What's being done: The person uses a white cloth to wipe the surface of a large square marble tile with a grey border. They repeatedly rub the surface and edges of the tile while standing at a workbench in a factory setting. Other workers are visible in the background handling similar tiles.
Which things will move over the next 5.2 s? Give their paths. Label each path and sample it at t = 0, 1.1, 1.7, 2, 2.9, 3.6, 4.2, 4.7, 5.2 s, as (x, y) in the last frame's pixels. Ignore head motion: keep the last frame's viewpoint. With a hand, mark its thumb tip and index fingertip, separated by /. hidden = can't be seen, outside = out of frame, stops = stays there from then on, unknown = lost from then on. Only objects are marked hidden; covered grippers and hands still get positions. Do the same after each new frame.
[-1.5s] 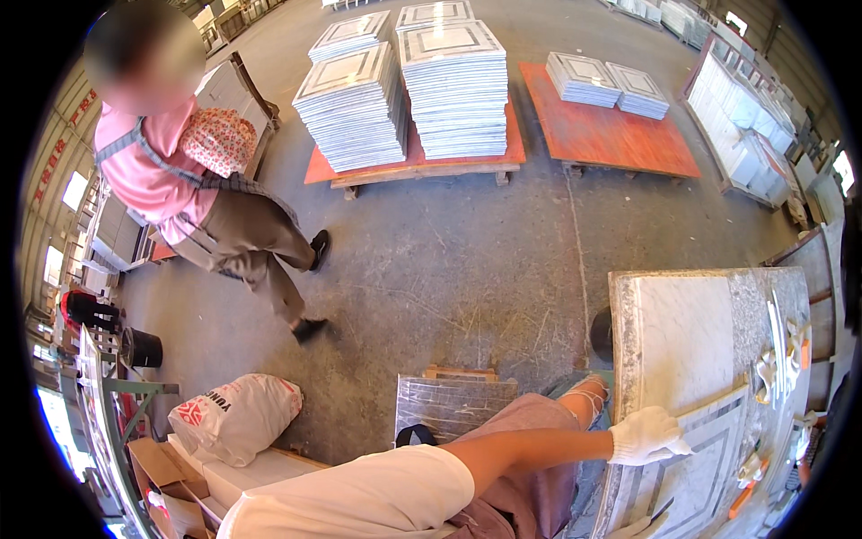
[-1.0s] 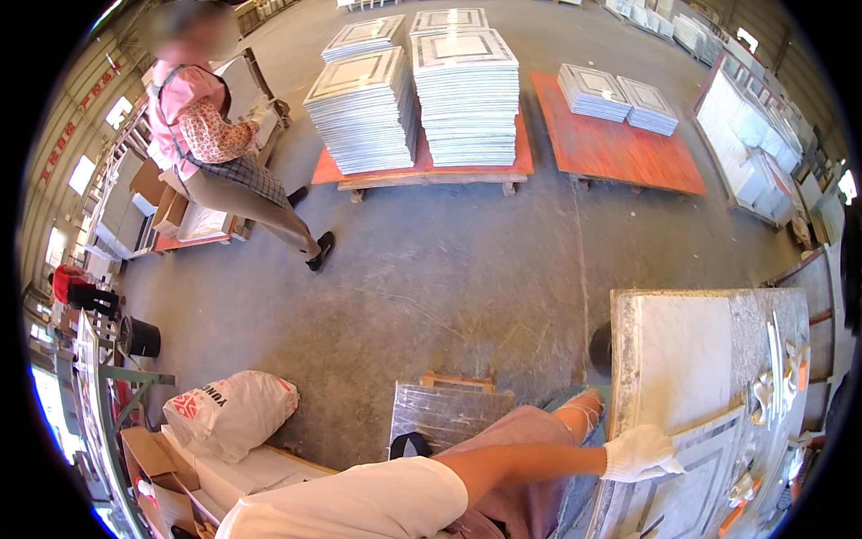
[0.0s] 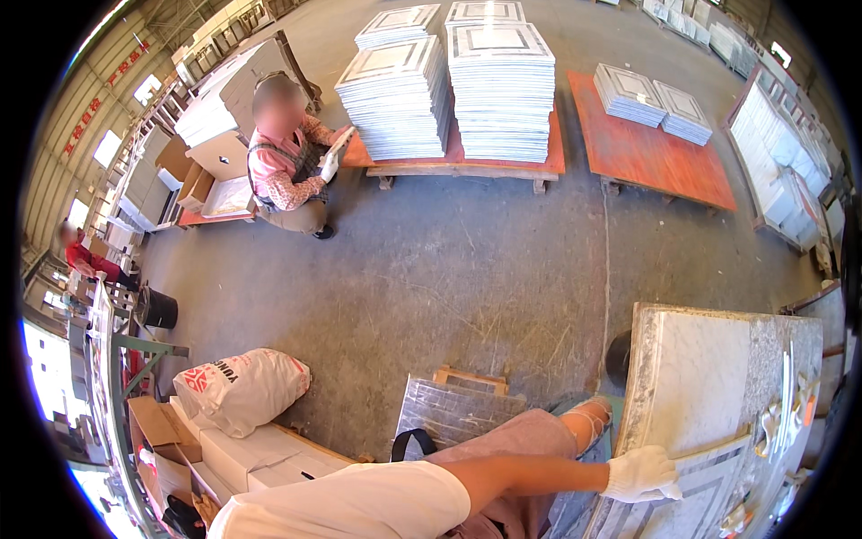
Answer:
small white squeeze bottle with nozzle: (669, 490) (669, 494) (669, 493) (668, 494) (665, 489) (663, 438) (651, 525) (648, 527) (646, 529)
flat metal scraper blade: hidden hidden hidden hidden outside (635, 535) outside outside outside
left hand: (663, 494)/(662, 482) (660, 500)/(658, 494) (662, 498)/(660, 488) (659, 501)/(663, 498) (659, 494)/(663, 495) (655, 452)/(656, 442) (639, 536)/(647, 524) stops

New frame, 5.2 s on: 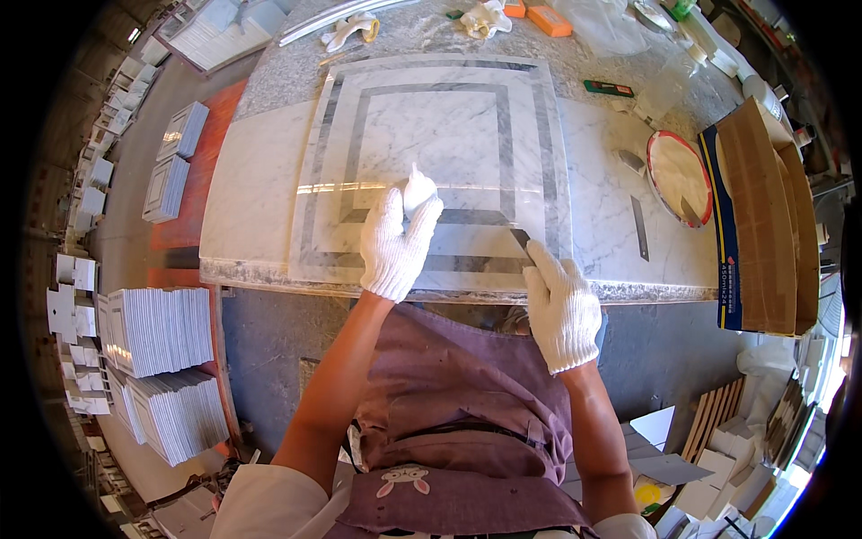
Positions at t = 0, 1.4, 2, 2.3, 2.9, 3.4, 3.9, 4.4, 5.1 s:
small white squeeze bottle with nozzle: (419, 190) (417, 189) (465, 202) (472, 206) (476, 212) stops
flat metal scraper blade: (523, 240) (525, 246) (493, 315) (508, 316) stops
left hand: (435, 203)/(416, 200) (433, 201)/(418, 187) (449, 210)/(461, 177) (450, 212)/(468, 183) (448, 214)/(475, 193) stops
right hand: (534, 270)/(537, 243) (539, 278)/(538, 253) (500, 348)/(507, 320) (513, 349)/(521, 323) stops

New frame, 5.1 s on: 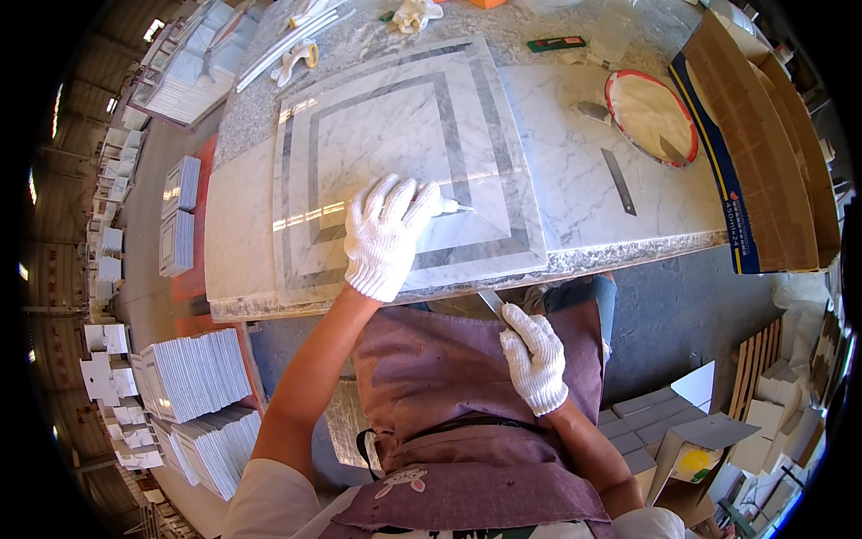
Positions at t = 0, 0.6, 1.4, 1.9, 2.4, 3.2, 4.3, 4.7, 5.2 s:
small white squeeze bottle with nozzle: (439, 206) (396, 191) (361, 195) (371, 195) (247, 215) (246, 243) stops
flat metal scraper blade: (494, 303) (564, 258) (631, 135) (642, 132) (544, 187) (490, 212) hidden hidden (616, 223)
left hand: (416, 214)/(433, 188) (394, 206)/(381, 183) (369, 200)/(374, 196) (387, 202)/(374, 192) (263, 212)/(253, 208) (261, 242)/(240, 238) (459, 175)/(441, 143) (492, 196)/(478, 142) (538, 349)/(563, 287)
right hand: (506, 335)/(506, 308) (568, 296)/(577, 259) (640, 139)/(631, 130) (656, 145)/(650, 133) (564, 209)/(557, 189) (521, 231)/(516, 210) (599, 321)/(592, 308) (610, 315)/(595, 299) (607, 271)/(601, 259)

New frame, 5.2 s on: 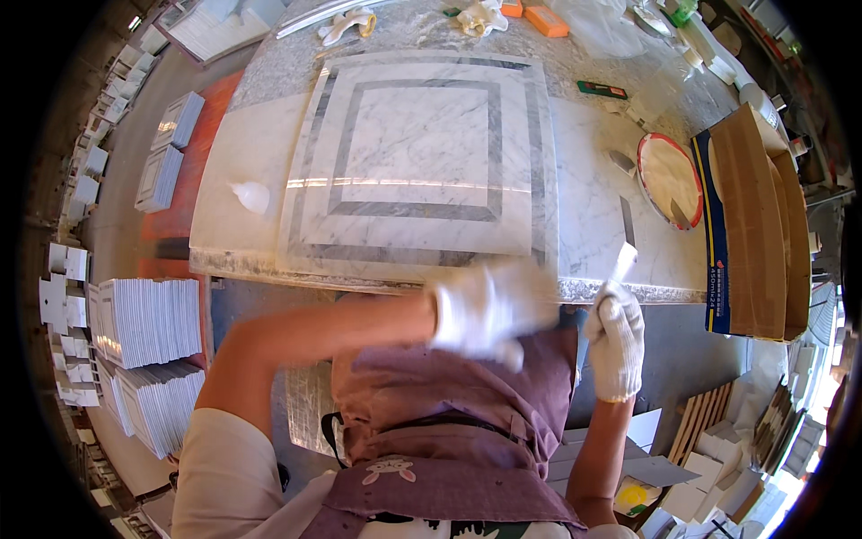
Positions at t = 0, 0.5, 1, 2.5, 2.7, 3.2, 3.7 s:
flat metal scraper blade: (624, 264) (497, 205) (482, 202) (472, 213) (471, 211) (469, 223) (471, 215)
left hand: (523, 363)/(554, 310) (471, 311)/(479, 276) (472, 296)/(475, 271) stops
right hand: (608, 304)/(602, 292) (526, 229)/(522, 209) (515, 223)/(512, 204) (507, 222)/(495, 206) (511, 223)/(499, 204) (507, 227)/(493, 212) (508, 225)/(495, 210)

